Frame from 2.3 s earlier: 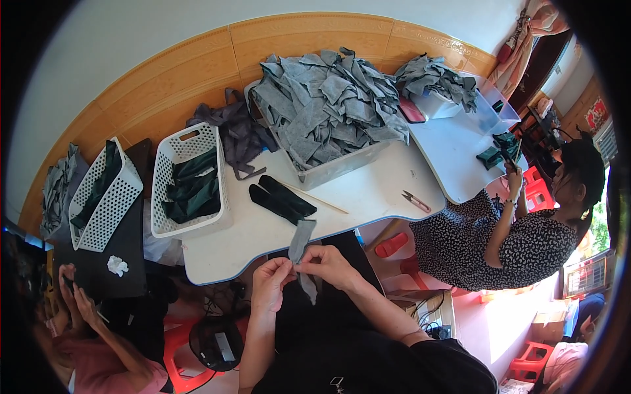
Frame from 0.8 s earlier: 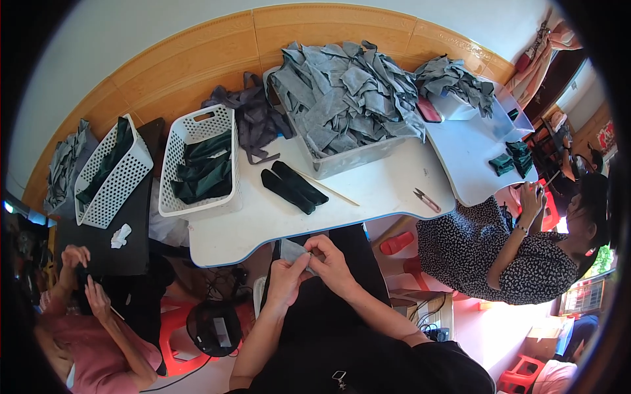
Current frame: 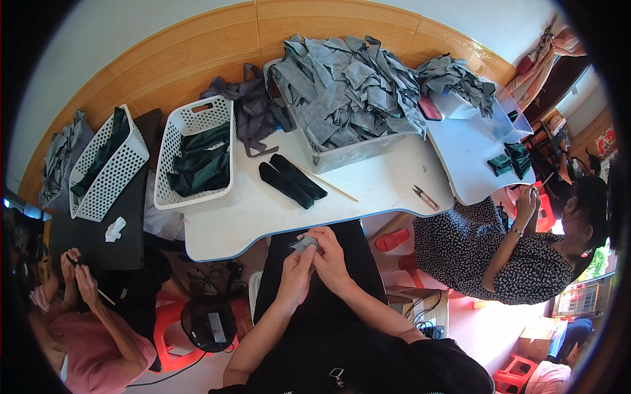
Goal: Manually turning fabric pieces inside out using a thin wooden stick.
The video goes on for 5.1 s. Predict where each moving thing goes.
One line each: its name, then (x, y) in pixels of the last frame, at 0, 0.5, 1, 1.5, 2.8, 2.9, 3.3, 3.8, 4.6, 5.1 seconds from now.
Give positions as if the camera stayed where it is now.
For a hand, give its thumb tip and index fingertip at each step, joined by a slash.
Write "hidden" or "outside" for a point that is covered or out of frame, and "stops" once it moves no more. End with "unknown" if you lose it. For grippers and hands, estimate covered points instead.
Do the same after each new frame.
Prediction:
grey and dark green fabric sleeve: (305, 243) (298, 239) (297, 244) (306, 239) (305, 267) (289, 258) (318, 242) (313, 236) (299, 230) (286, 237)
left hand: (305, 245)/(319, 248) (290, 240)/(304, 236) (301, 247)/(308, 247) (312, 249)/(321, 247) (293, 253)/(291, 245) (278, 245)/(276, 240) (276, 248)/(274, 241) (301, 256)/(299, 245) (291, 250)/(292, 249) (285, 247)/(289, 247)
right hand: (309, 247)/(305, 236) (313, 247)/(308, 234) (312, 250)/(309, 237) (316, 244)/(308, 232) (342, 245)/(318, 250) (334, 256)/(317, 245) (351, 233)/(340, 213) (324, 210)/(309, 201) (298, 252)/(304, 247) (303, 248)/(300, 239)

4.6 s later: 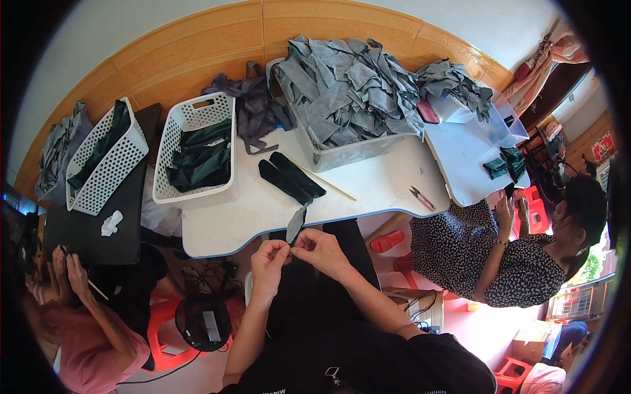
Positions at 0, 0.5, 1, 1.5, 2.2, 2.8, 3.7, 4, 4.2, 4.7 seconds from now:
grey and dark green fabric sleeve: (295, 229) (283, 234) (278, 247) (284, 248) (296, 246) (292, 253) (293, 257) (296, 264) (310, 263) (301, 275)
left hand: (287, 247)/(287, 246) (281, 244)/(285, 244) (292, 249)/(296, 247) (291, 246)/(299, 249) (299, 249)/(315, 254) (281, 228)/(274, 236) (288, 266)/(287, 250) (286, 270)/(286, 262) (278, 268)/(279, 263) (290, 279)/(290, 269)
right hand: (294, 250)/(299, 245) (299, 246)/(296, 237) (296, 250)/(295, 242) (299, 252)/(292, 239) (303, 252)/(300, 240) (293, 254)/(292, 246) (317, 241)/(296, 258) (327, 244)/(298, 265) (335, 246)/(306, 265) (329, 254)/(311, 275)

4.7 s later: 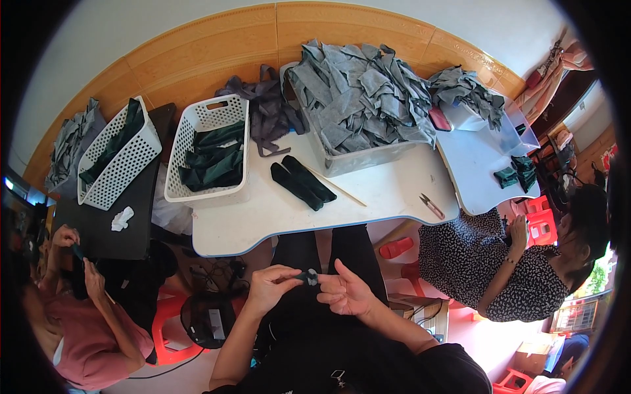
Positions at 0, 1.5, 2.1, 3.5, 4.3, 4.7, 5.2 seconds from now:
grey and dark green fabric sleeve: (309, 278) (303, 188) stops
grey and dark green fabric sleeve: hidden hidden hidden (402, 65) (303, 229) (301, 232) (309, 233)
left hand: (298, 281)/(299, 272) (282, 213)/(278, 194) (263, 261)/(253, 262) (296, 286)/(299, 280) (296, 212)/(305, 204) (306, 232)/(311, 222) (295, 230)/(291, 217)
right hand: (337, 259)/(318, 279) (326, 286)/(321, 273) (354, 244)/(367, 231) (402, 71)/(408, 63) (330, 251)/(328, 230) (318, 249)/(314, 244) (317, 246)/(317, 251)

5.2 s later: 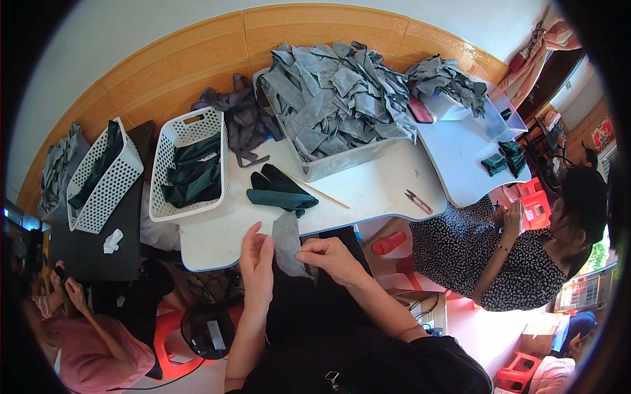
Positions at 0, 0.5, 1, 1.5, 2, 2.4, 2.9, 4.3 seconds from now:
grey and dark green fabric sleeve: (289, 244) (296, 236) (290, 242) (290, 256) (296, 262) (301, 264) (300, 268) (296, 279)
left hand: (274, 243)/(270, 230) (297, 259)/(296, 257) (300, 264)/(300, 264) (293, 259)/(295, 253) (286, 253)/(292, 251) (291, 255)/(302, 257) (289, 255)/(290, 251) (300, 261)/(293, 269)
right hand: (298, 257)/(299, 261) (299, 251)/(302, 256) (300, 254)/(301, 251) (299, 258)/(297, 252) (301, 258)/(297, 250) (305, 260)/(300, 248) (304, 265)/(301, 255) (300, 276)/(304, 282)

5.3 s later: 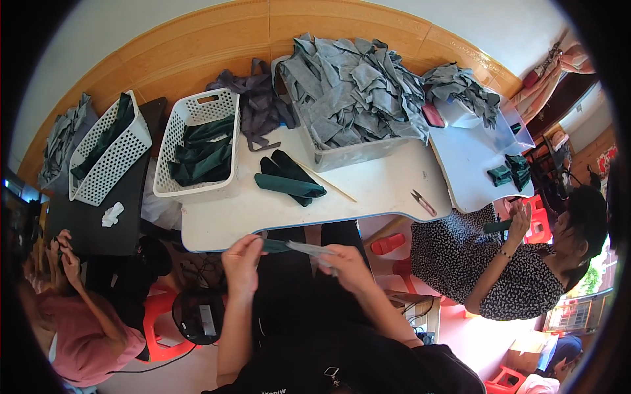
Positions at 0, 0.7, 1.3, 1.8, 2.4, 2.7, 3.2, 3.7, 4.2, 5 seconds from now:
grey and dark green fabric sleeve: (292, 246) (293, 251) (292, 238) (286, 250) (282, 257) (284, 251) (298, 250) (301, 251) (299, 241) (305, 254)
left hand: (259, 242)/(259, 236) (287, 256)/(287, 251) (289, 255)/(290, 252) (281, 252)/(280, 244) (298, 260)/(297, 249) (286, 251)/(286, 243) (300, 254)/(304, 251) (304, 254)/(309, 253) (299, 247)/(301, 254) (295, 252)/(292, 255)
right hand: (316, 259)/(310, 262) (308, 245)/(304, 244) (299, 253)/(299, 247) (296, 259)/(293, 253) (297, 257)/(294, 248) (298, 258)/(298, 252) (302, 255)/(302, 244) (308, 254)/(303, 241) (303, 245)/(301, 235) (304, 260)/(298, 257)

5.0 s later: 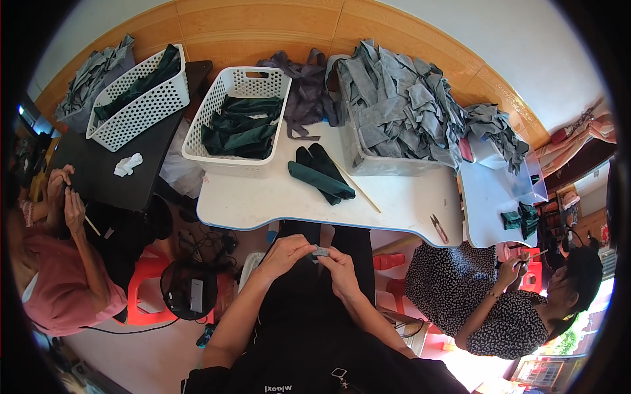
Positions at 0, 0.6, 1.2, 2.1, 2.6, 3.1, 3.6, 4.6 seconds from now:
grey and dark green fabric sleeve: (319, 252) (313, 257) (317, 256) (329, 159) stops
grey fabric sleeve: hidden hidden hidden hidden (452, 87) (343, 211) (330, 211) (332, 229)
left hand: (313, 248)/(308, 250) (308, 258)/(311, 246) (305, 248)/(306, 243) (327, 209)/(328, 181) (316, 206)/(312, 187) (330, 203)/(346, 205) (325, 217)/(334, 220) (315, 224)/(314, 220)
right hand: (318, 258)/(313, 254) (337, 247)/(320, 260) (321, 272)/(318, 259) (423, 160)/(421, 155) (455, 95)/(455, 97) (369, 220)/(357, 218) (334, 234)/(345, 219) (330, 239)/(332, 241)

